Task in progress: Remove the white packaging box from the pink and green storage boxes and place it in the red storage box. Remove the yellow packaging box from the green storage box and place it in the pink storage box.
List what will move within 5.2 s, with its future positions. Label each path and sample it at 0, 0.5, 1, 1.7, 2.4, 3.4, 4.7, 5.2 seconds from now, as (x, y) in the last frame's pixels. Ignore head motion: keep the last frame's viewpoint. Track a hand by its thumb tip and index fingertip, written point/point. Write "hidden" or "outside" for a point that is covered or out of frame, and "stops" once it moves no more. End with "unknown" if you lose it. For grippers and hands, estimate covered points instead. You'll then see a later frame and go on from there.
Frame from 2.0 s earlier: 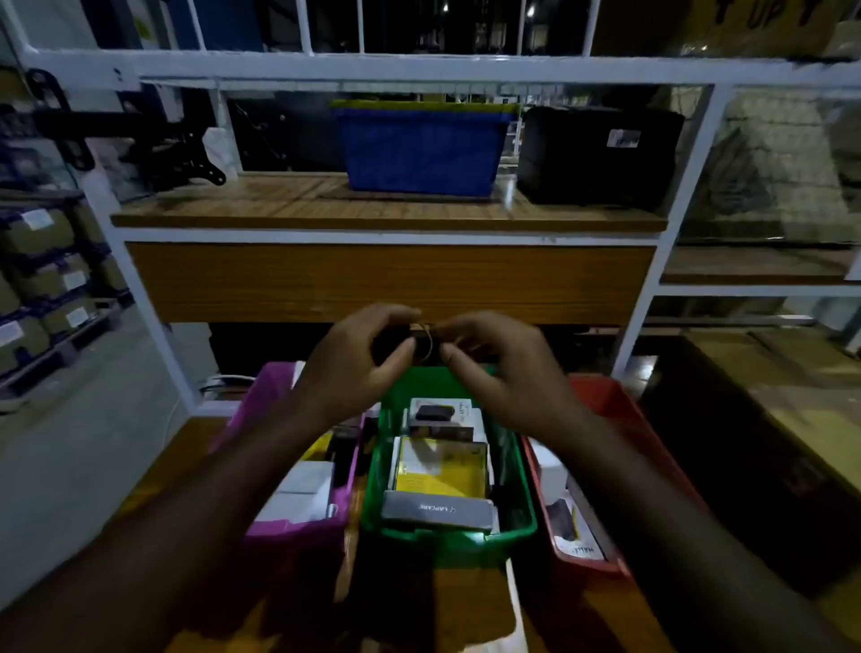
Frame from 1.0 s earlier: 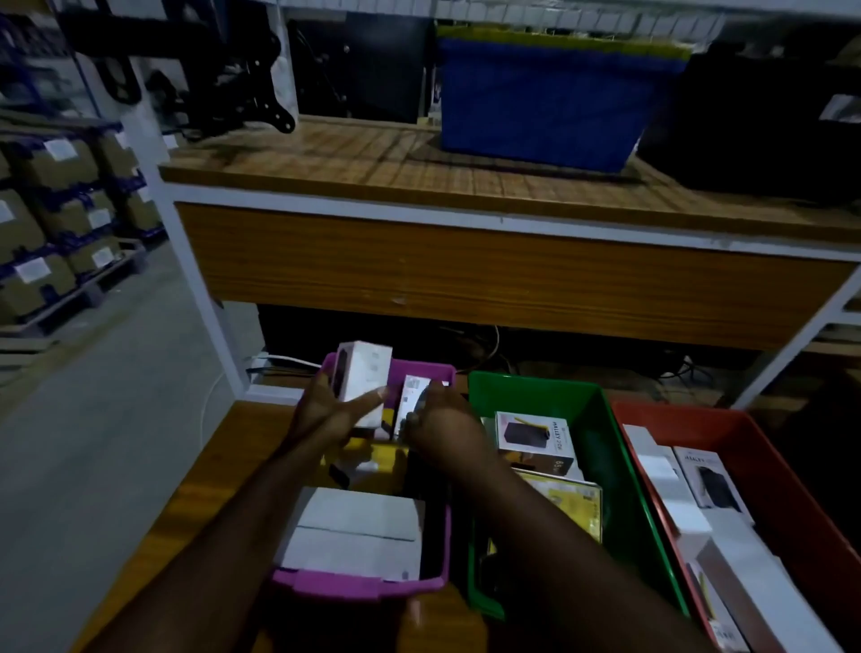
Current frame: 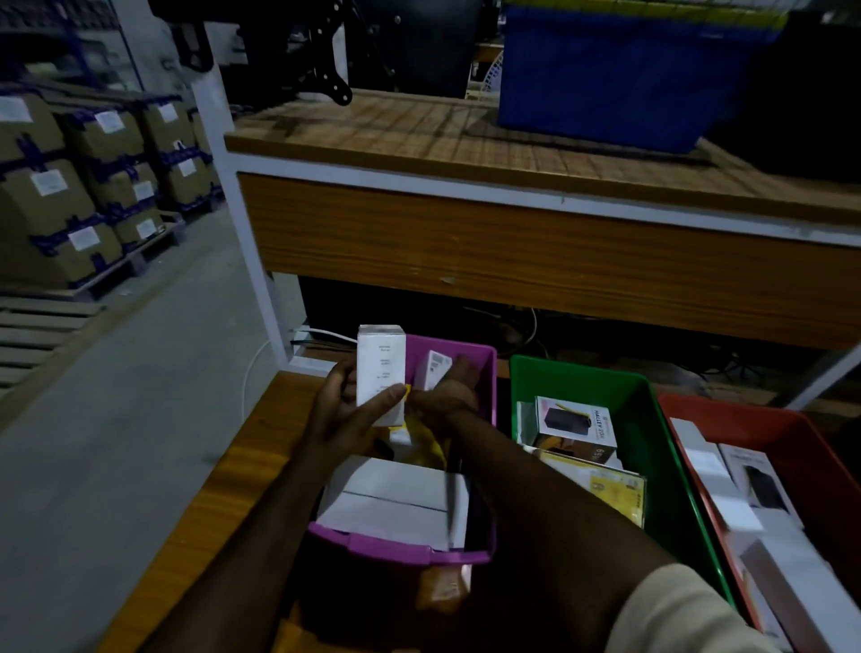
small white box with printed icons: (381, 374) (480, 365) (701, 412) (751, 425) (732, 430) (732, 447) (738, 453) (738, 453)
small white box with barcode: (435, 372) (596, 418) (815, 459) (801, 461) (790, 463) stops
yellow box with white label: (599, 486) (599, 486) (599, 486) (599, 486) (599, 486) (599, 486) (599, 486) (600, 515)
left hand: (399, 393)/(374, 360) (499, 382)/(475, 349) (746, 423)/(691, 396) (797, 432)/(742, 410) (760, 484)/(723, 460) (763, 541)/(730, 461) (656, 520)/(645, 468) (610, 540)/(594, 480)
right hand: (406, 397)/(459, 358) (594, 418)/(644, 368) (817, 449)/(843, 424) (817, 417)/(794, 407) (742, 438)/(764, 418) (757, 468)/(757, 448) (732, 533)/(722, 478) (745, 538)/(737, 491)

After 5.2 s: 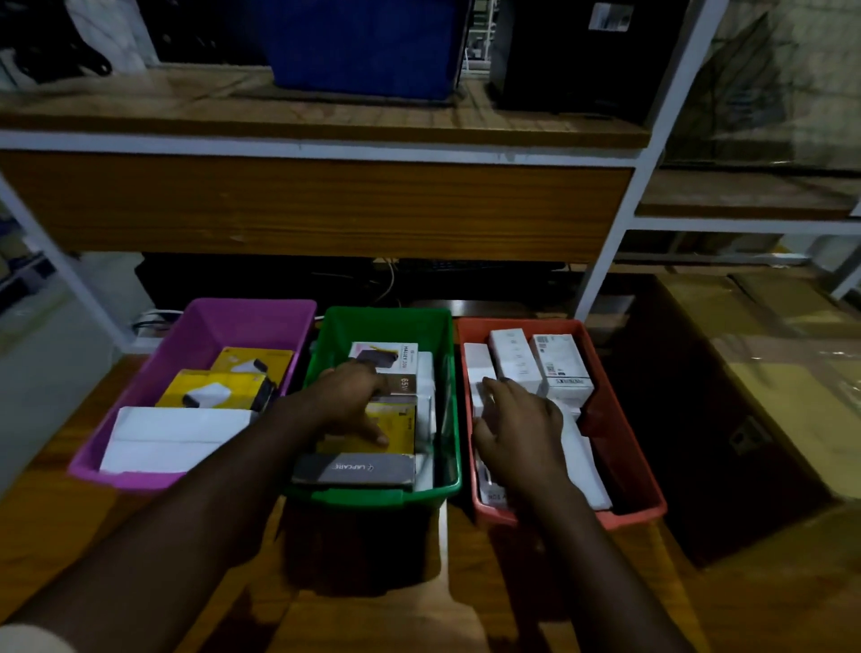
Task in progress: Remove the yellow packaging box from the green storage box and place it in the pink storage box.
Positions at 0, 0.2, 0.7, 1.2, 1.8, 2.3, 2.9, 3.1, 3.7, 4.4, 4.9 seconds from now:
yellow box with white label: (377, 425) (369, 405) (315, 358) (156, 307) (69, 315) (100, 328) (142, 334) (159, 350) (205, 361) (212, 359) (232, 354)
yellow box with grey side and product picture: (354, 470) (354, 470) (340, 451) (324, 379) (212, 336) (227, 351) hidden hidden hidden hidden hidden
plain white flat box: (175, 439) (175, 439) (175, 439) (175, 439) (175, 439) (175, 439) (175, 439) (175, 439) (181, 447) (119, 344) (138, 341)
left hand: (385, 444)/(381, 399) (378, 413)/(368, 376) (329, 360)/(318, 329) (164, 298)/(122, 264) (86, 312)/(53, 280) (123, 319)/(116, 288) (164, 317)/(171, 282) (178, 327)/(187, 299) (160, 461)/(191, 415) (84, 373)/(84, 325) (104, 366)/(104, 323)
right hand: (482, 421)/(483, 385) (481, 401)/(480, 378) (371, 467)/(367, 437) (358, 378)/(380, 358) (235, 316)/(244, 308) (237, 348)/(254, 329) (228, 291)/(206, 316) (206, 325)/(214, 323) (253, 341)/(270, 320) (253, 334)/(273, 320) (236, 353)/(257, 332)

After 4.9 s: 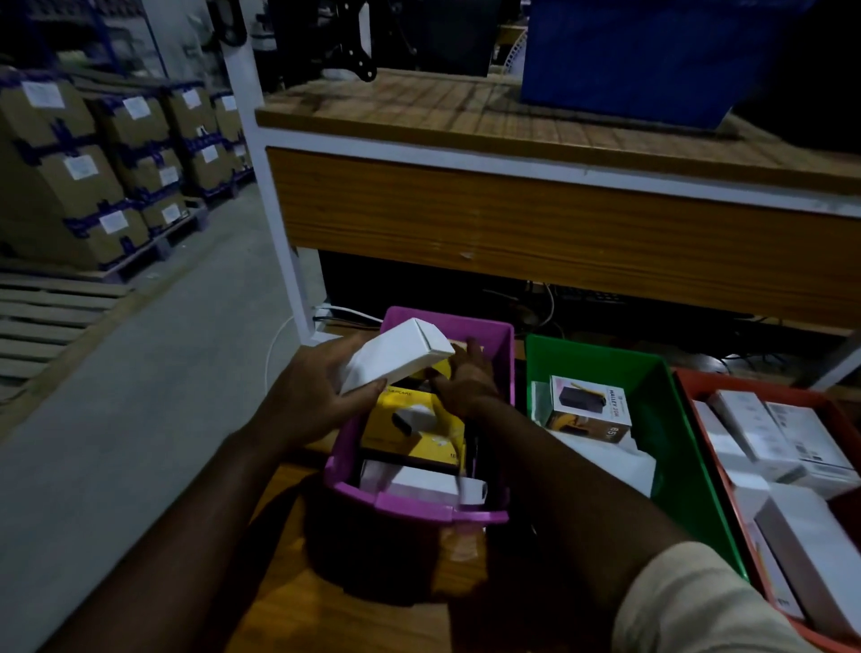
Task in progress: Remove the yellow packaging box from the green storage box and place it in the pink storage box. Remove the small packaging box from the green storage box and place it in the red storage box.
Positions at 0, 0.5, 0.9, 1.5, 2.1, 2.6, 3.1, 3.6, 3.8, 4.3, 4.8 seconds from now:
yellow box with white label: (433, 370) (459, 350) (451, 361) stops
plain white flat box: (394, 355) (396, 361) (425, 354) (515, 406) (465, 403) (536, 404) (590, 403) (629, 394) (630, 398) (628, 388) (609, 403)
small Halley box with dark product picture: (588, 408) (588, 408) (588, 408) (588, 408) (588, 408) (580, 403) outside (839, 544) (808, 549) (796, 551) hidden
left hand: (381, 381)/(379, 336) (389, 385)/(386, 334) (413, 378)/(412, 329) (518, 434)/(515, 381) (462, 436)/(459, 389) (541, 438)/(526, 383) (589, 431)/(580, 380) (632, 423)/(613, 371) (636, 428)/(612, 374) (626, 412)/(612, 364) (600, 424)/(598, 387)
right hand: (435, 369)/(448, 348) (431, 386)/(428, 356) (503, 332)/(478, 331) (633, 458)/(637, 411) (585, 462)/(573, 448) (572, 425)/(588, 384) (832, 455)/outside (810, 563)/(842, 508) (776, 572)/(797, 520) (762, 548)/(777, 519) (749, 482)/(748, 468)

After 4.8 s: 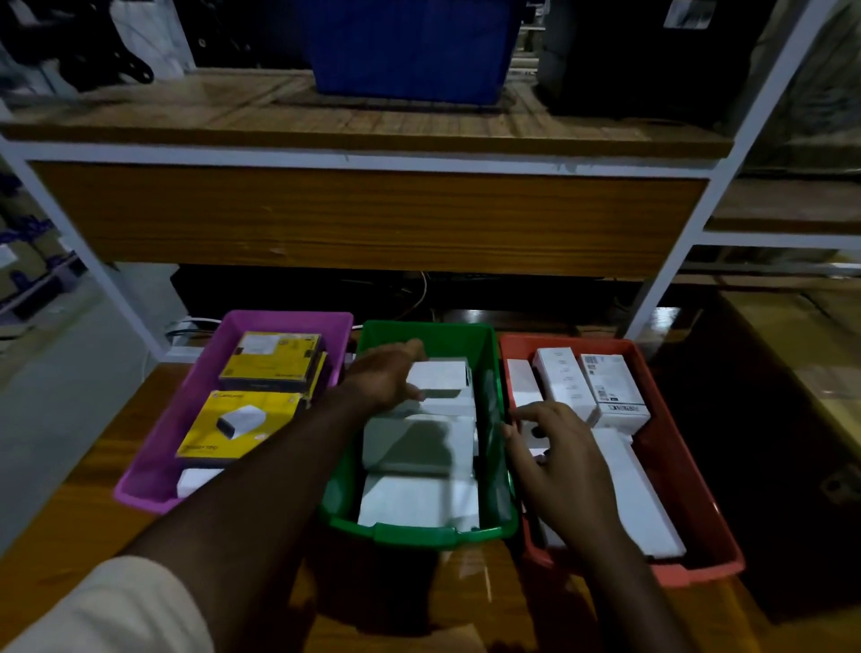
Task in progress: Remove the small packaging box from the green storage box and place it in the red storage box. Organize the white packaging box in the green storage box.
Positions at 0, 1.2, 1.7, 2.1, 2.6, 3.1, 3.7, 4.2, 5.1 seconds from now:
plain white flat box: (418, 446) (404, 438) (412, 417) (416, 413) (416, 421) (417, 412) (428, 412) stops
plain white flat box: (418, 502) (418, 502) (418, 502) (418, 502) (418, 502) (418, 502) (412, 491) (423, 415) (401, 481)
left hand: (422, 398)/(419, 363) (402, 391)/(414, 365) (397, 409)/(413, 376) (397, 447)/(418, 368) (390, 467)/(417, 379) (388, 447)/(419, 358) (388, 434)/(414, 378) (367, 326)/(392, 339) (406, 435)/(419, 366)
right hand: (510, 431)/(512, 419) (441, 475)/(439, 423) (427, 420)/(432, 378) (432, 445)/(438, 376) (419, 461)/(432, 394) (434, 454)/(439, 391) (425, 506)/(423, 453) (400, 452)/(447, 386) (428, 488)/(427, 443)

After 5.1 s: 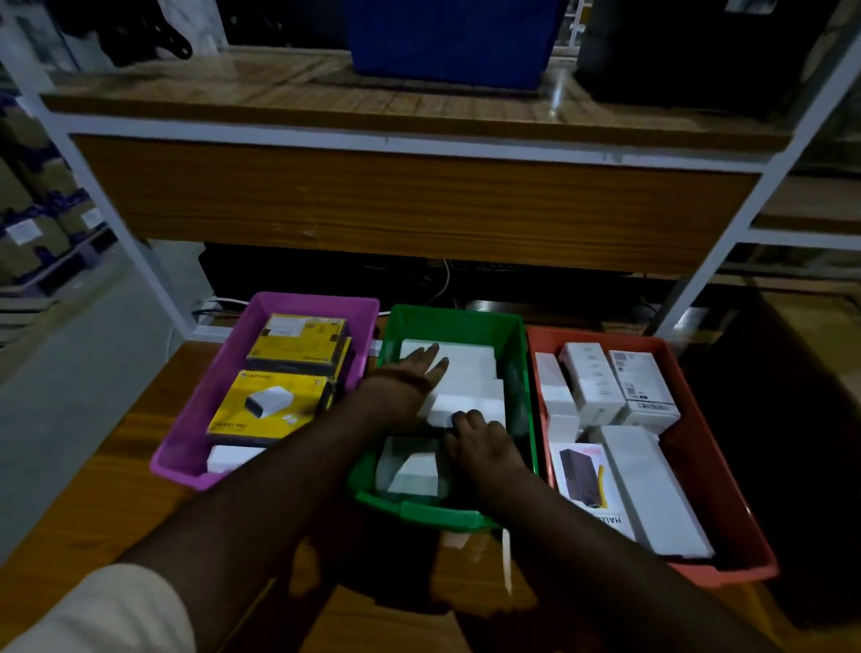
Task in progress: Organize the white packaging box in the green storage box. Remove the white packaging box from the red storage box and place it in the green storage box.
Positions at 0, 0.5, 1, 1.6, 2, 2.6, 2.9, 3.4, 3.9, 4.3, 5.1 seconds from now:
plain white flat box: (652, 490) (652, 490) (652, 490) (639, 477) (657, 470) (558, 393) (440, 440) (435, 448) (438, 451) (471, 454) (461, 455)
left hand: (430, 423)/(445, 355) (428, 426)/(450, 359) (458, 401)/(469, 354) (569, 425)/(574, 397) (589, 430)/(578, 396) (528, 469)/(519, 354) (405, 476)/(445, 388) (404, 487)/(428, 401) (412, 476)/(431, 397) (458, 459)/(454, 391) (492, 440)/(492, 406)
right hand: (452, 475)/(452, 431) (455, 480)/(440, 427) (469, 448)/(470, 434) (616, 490)/(637, 431) (638, 460)/(694, 407) (571, 413)/(637, 363) (465, 484)/(456, 401) (466, 505)/(469, 444) (455, 482)/(454, 409) (513, 425)/(511, 408) (563, 407)/(570, 395)

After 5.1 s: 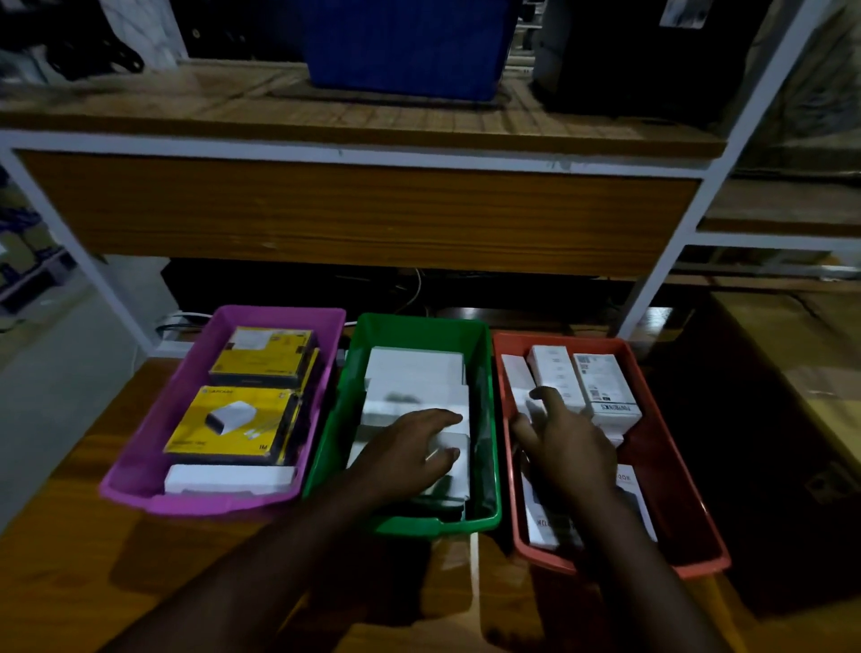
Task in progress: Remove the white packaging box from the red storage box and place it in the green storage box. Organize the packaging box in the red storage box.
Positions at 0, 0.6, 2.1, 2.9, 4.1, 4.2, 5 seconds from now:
small white box with printed icons: (557, 374) (557, 374) (557, 374) (557, 374) (557, 374) (557, 374) (548, 391)
plain white flat box: (521, 385) (525, 379) (418, 323) (409, 348) stops
left hand: (456, 447)/(457, 413) (459, 440)/(463, 407) (386, 348)/(361, 325) (420, 424)/(381, 335) (428, 438)/(429, 399) (442, 432)/(450, 407) (581, 385)/(534, 347)
right hand: (524, 412)/(532, 399) (533, 398)/(545, 385) (452, 330)/(475, 319) (428, 381)/(416, 321) (448, 416)/(434, 395) (484, 454)/(460, 443) (591, 422)/(599, 407)

